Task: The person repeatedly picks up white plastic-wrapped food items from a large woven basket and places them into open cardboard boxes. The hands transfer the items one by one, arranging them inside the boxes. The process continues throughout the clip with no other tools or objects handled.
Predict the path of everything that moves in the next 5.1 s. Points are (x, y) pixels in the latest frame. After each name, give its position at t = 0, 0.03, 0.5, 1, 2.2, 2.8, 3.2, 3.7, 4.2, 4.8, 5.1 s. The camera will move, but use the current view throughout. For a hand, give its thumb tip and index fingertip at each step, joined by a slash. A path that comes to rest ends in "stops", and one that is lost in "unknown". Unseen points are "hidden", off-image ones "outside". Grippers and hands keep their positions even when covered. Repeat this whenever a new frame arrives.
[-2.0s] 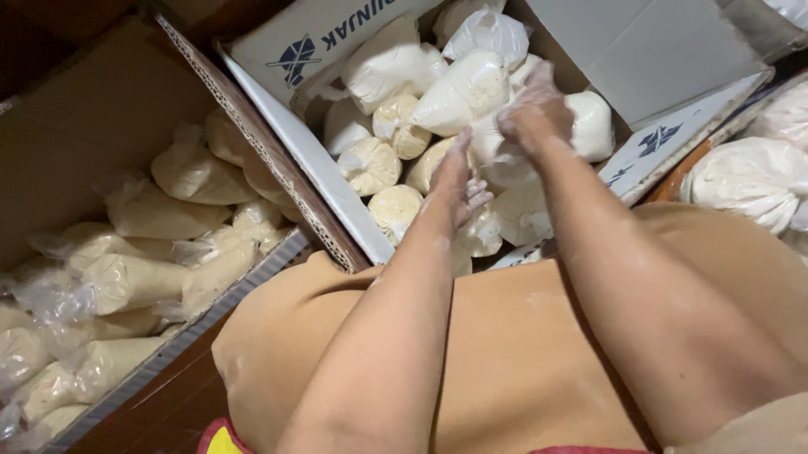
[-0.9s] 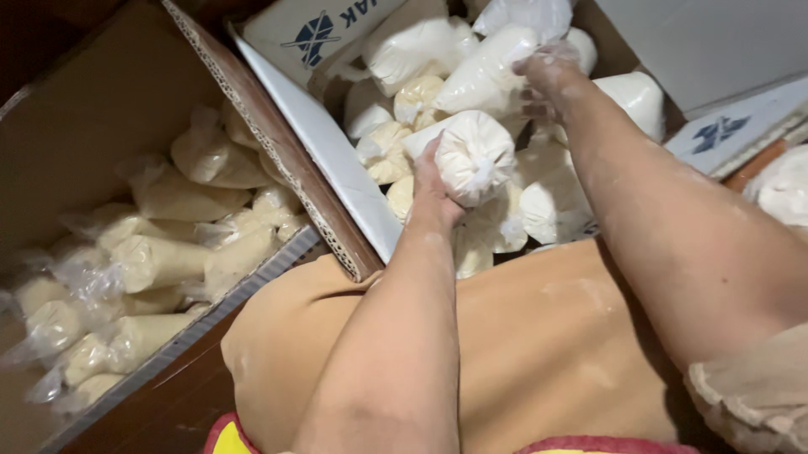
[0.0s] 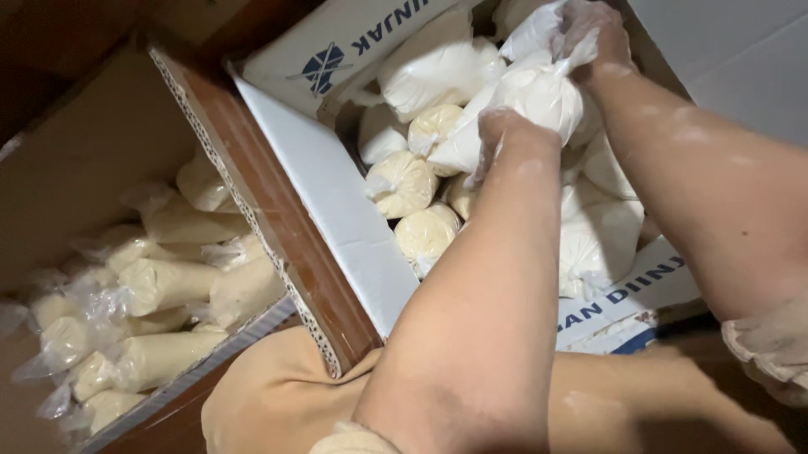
knotted plastic bag of cream-white flour: (533, 101) (533, 98) (516, 110) (543, 171) outside hidden hidden hidden outside outside outside
plastic bag of bright white powder: (543, 35) (544, 34) (569, 27) (668, 52) outside stops
left hand: (496, 96)/(514, 88) (496, 98)/(513, 90) (488, 101)/(505, 82) (513, 153)/(537, 129) outside unknown
right hand: (556, 53)/(565, 36) (557, 53)/(565, 36) (587, 59)/(595, 46) outside/(779, 20) outside unknown

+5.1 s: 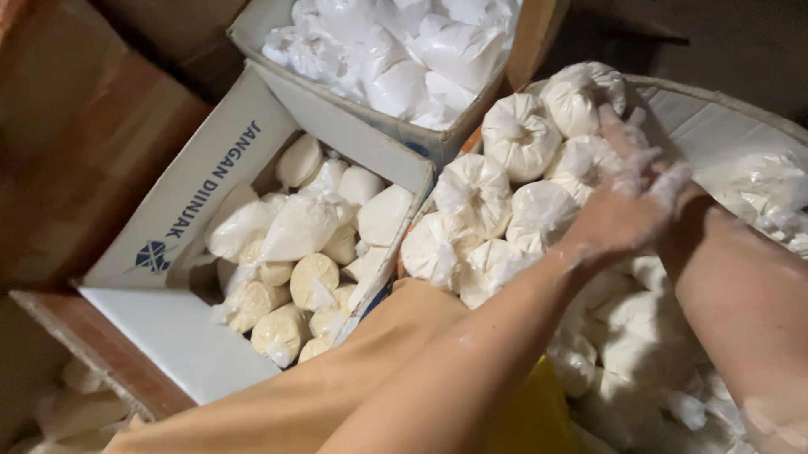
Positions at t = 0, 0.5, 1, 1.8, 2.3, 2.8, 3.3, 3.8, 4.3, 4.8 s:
left hand: (683, 171)/(653, 154) (573, 212)/(576, 193) (447, 258)/(459, 237) (307, 269)/(318, 255) (232, 282)/(240, 269) (192, 300)/(195, 285) (214, 289)/(221, 279) (240, 288)/(248, 284) (241, 283)/(255, 283) (253, 280)/(265, 281)
right hand: (602, 103)/(617, 114) (579, 167)/(596, 171) (554, 217)/(575, 218) (572, 231)/(606, 228) (416, 142)/(445, 105) (243, 229)/(270, 187) (326, 232)/(355, 213) (358, 224)/(381, 222) (348, 213)/(362, 217) (361, 214)/(373, 219)

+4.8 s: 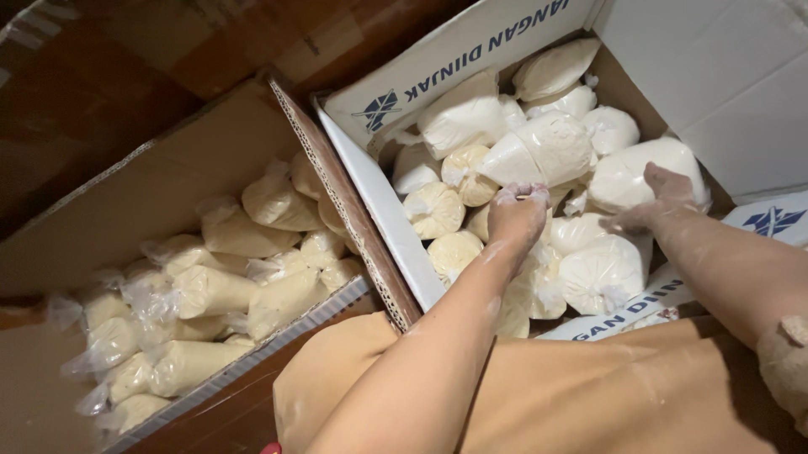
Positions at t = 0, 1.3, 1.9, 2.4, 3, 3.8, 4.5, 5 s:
knotted plastic bag of cream-white flour: (641, 175) (600, 197) (559, 201) (750, 148) outside outside outside outside
left hand: (543, 187)/(543, 194) (546, 220)/(539, 245) (578, 198)/(602, 197) outside outside outside outside outside
right hand: (650, 170)/(640, 182) (592, 195)/(586, 198) (616, 250)/(606, 245) outside outside outside outside outside

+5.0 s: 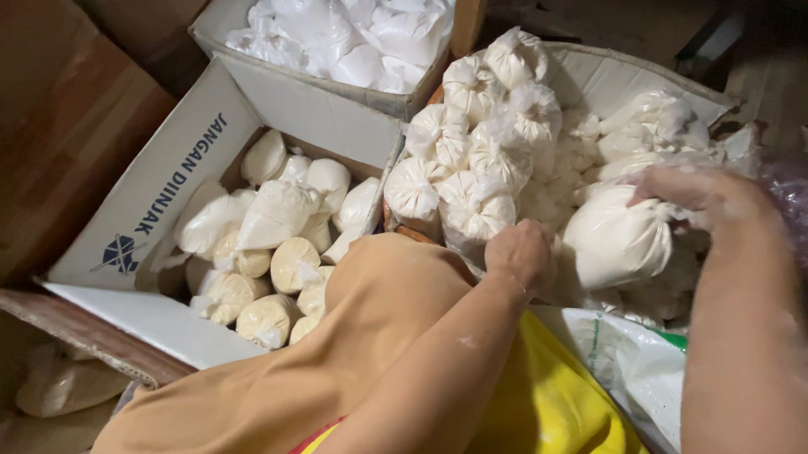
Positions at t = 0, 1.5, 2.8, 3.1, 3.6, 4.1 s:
knotted plastic bag of cream-white flour: (617, 237) (675, 285) hidden hidden hidden hidden
knotted plastic bag of cream-white flour: (308, 290) (308, 290) (308, 290) (308, 290) (308, 290) (335, 250)
left hand: (547, 242)/(543, 245) (548, 249)/(545, 252) (522, 159)/(520, 123) (378, 157)/(369, 131) (318, 244)/(297, 241) (362, 268)/(348, 259)
right hand: (657, 204)/(653, 195) (673, 242)/(683, 211) (559, 102)/(577, 67) (395, 124)/(385, 105) (296, 224)/(296, 209) (314, 238)/(318, 222)

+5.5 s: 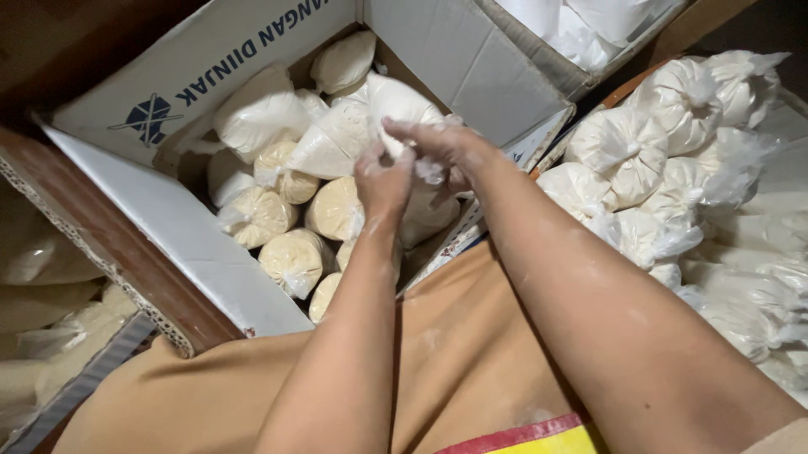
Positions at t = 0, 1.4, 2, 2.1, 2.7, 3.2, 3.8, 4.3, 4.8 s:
knotted plastic bag of cream-white flour: (404, 116) (469, 60) (453, 96) (452, 105) (478, 146) outside outside (780, 365) (752, 362)
knotted plastic bag of cream-white flour: (332, 140) (332, 140) (340, 155) (344, 160) (377, 188) (587, 72) outside outside outside
left hand: (409, 143)/(395, 140) (391, 143)/(385, 95) (382, 158)/(380, 159) (374, 170)/(373, 171) (377, 181)/(366, 181) (599, 94)/(554, 105) outside (768, 254)/(784, 192) (773, 249)/(770, 214)
right hand: (386, 125)/(407, 152) (459, 90)/(446, 94) (449, 117)/(440, 112) (449, 124)/(434, 120) (477, 164)/(461, 151) (774, 184)/(727, 150) outside outside outside/(806, 336)

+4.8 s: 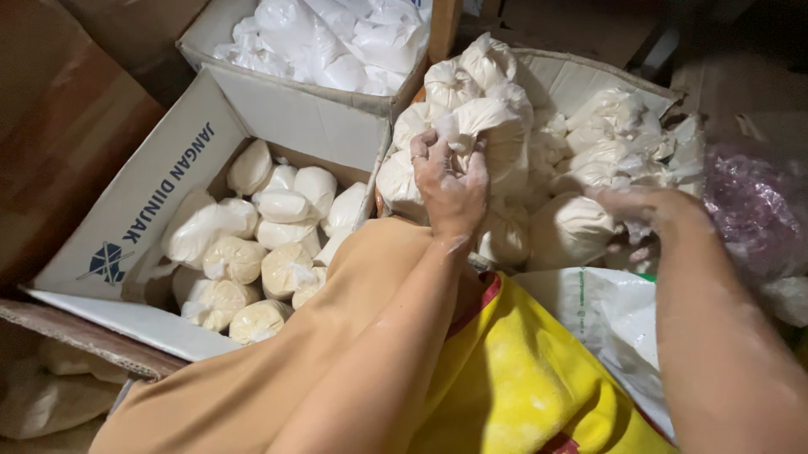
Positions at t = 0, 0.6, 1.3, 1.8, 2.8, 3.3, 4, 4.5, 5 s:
knotted plastic bag of cream-white flour: (572, 231) (547, 248) hidden hidden (560, 245) (560, 245) hidden hidden hidden
knotted plastic bag of cream-white flour: (492, 139) (497, 138) (529, 112) (577, 110) (544, 165) (535, 188) (505, 194) hidden hidden
left hand: (475, 152)/(462, 135) (480, 154)/(463, 129) (517, 131)/(505, 98) (575, 112)/(561, 96) (536, 180)/(528, 169) (531, 153)/(514, 145) (394, 135)/(391, 133) (299, 182)/(295, 178) (263, 230)/(262, 227)
right hand: (607, 194)/(610, 198) (544, 209)/(549, 201) (603, 136)/(575, 154) (611, 95)/(577, 126) (541, 136)/(523, 152) (536, 172)/(528, 167) (538, 86)/(536, 84) (365, 103)/(358, 91) (296, 200)/(291, 186)

